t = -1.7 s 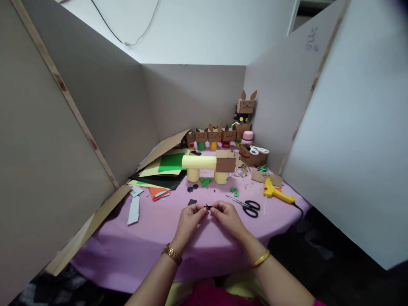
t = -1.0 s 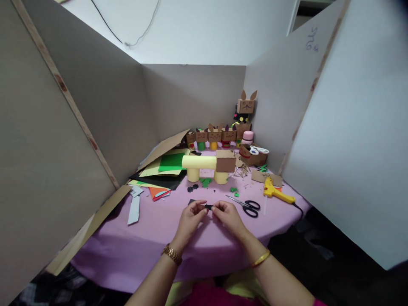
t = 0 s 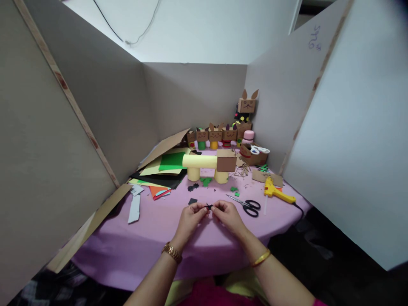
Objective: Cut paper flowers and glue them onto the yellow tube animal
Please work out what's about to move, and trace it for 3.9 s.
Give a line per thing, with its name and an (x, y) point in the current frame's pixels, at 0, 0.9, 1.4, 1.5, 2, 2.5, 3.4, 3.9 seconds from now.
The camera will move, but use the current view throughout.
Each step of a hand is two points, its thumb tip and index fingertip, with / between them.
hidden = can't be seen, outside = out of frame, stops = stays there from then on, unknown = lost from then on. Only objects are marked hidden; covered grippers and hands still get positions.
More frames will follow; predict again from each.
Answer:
left hand: (209, 209)/(208, 210) (210, 211)/(210, 206) (210, 212)/(211, 207) (211, 211)/(211, 210) (209, 209)/(209, 214) (209, 210)/(207, 215) (208, 214)/(212, 211) (211, 214)/(216, 215)

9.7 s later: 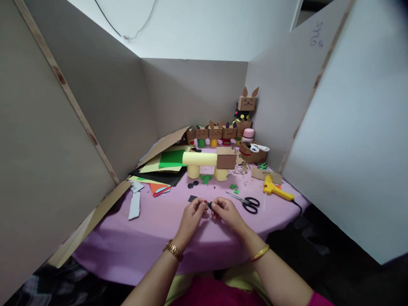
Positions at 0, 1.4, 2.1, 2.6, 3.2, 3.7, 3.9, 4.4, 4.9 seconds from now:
small black paper piece: (210, 205) (212, 207) (213, 209) (213, 208) (212, 206) (209, 206) (209, 207) (216, 221) (216, 223)
left hand: (207, 203)/(208, 209) (209, 209)/(213, 209) (211, 211)/(216, 211) (211, 211)/(215, 212) (209, 209)/(212, 211) (207, 208)/(209, 210) (208, 208)/(209, 210) (214, 220)/(216, 225) (214, 224)/(216, 228)
right hand: (211, 203)/(214, 210) (212, 204)/(213, 211) (213, 206)/(215, 212) (211, 205)/(214, 211) (213, 206)/(213, 210) (209, 210)/(210, 206) (211, 209)/(209, 211) (218, 220)/(215, 224) (219, 223)/(217, 226)

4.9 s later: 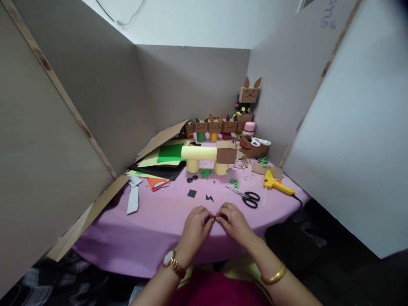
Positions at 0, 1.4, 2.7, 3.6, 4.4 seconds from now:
left hand: (212, 219)/(215, 222) (211, 217)/(212, 221) (211, 209)/(214, 214) (210, 216)/(211, 220) (213, 215)/(214, 219)
right hand: (218, 218)/(216, 221) (218, 215)/(217, 216) (217, 209)/(216, 214) (215, 215)/(215, 221) (218, 211)/(217, 217)

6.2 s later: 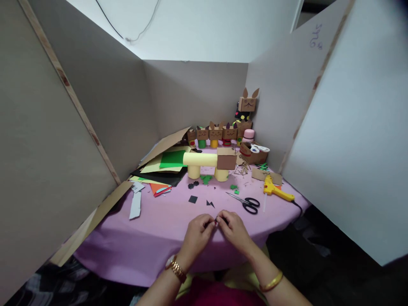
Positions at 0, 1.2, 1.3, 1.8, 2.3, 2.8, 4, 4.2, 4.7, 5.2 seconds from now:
small black paper piece: (216, 221) (216, 220) (216, 218) (216, 221) (205, 212) (201, 208) (209, 207) stops
black-handled scissors: (245, 202) (245, 202) (245, 202) (245, 202) (244, 201) (247, 200) (216, 220) (217, 220) stops
left hand: (215, 223)/(216, 230) (217, 222)/(216, 225) (216, 220)/(214, 224) (218, 224)/(217, 227) (207, 215)/(205, 219) (203, 209)/(200, 212) (212, 209)/(208, 212) stops
right hand: (218, 218)/(218, 226) (218, 218)/(220, 226) (219, 217)/(219, 226) (217, 220)/(218, 225) (245, 203)/(243, 199) (245, 200)/(243, 193) (214, 229)/(214, 215) (214, 228)/(214, 216) (216, 228)/(215, 217) (217, 229)/(216, 221)

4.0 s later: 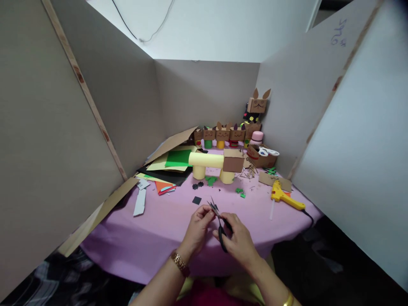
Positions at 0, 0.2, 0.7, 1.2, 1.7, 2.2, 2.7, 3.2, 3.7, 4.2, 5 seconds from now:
right hand: (217, 233)/(218, 218) (217, 232)/(218, 219) (219, 232)/(219, 220) (221, 233)/(219, 224) (221, 235)/(220, 224) (223, 236)/(220, 228) (220, 235)/(218, 225) (223, 236)/(221, 231) (223, 234)/(219, 227) (226, 236)/(222, 228) (227, 236)/(220, 224)

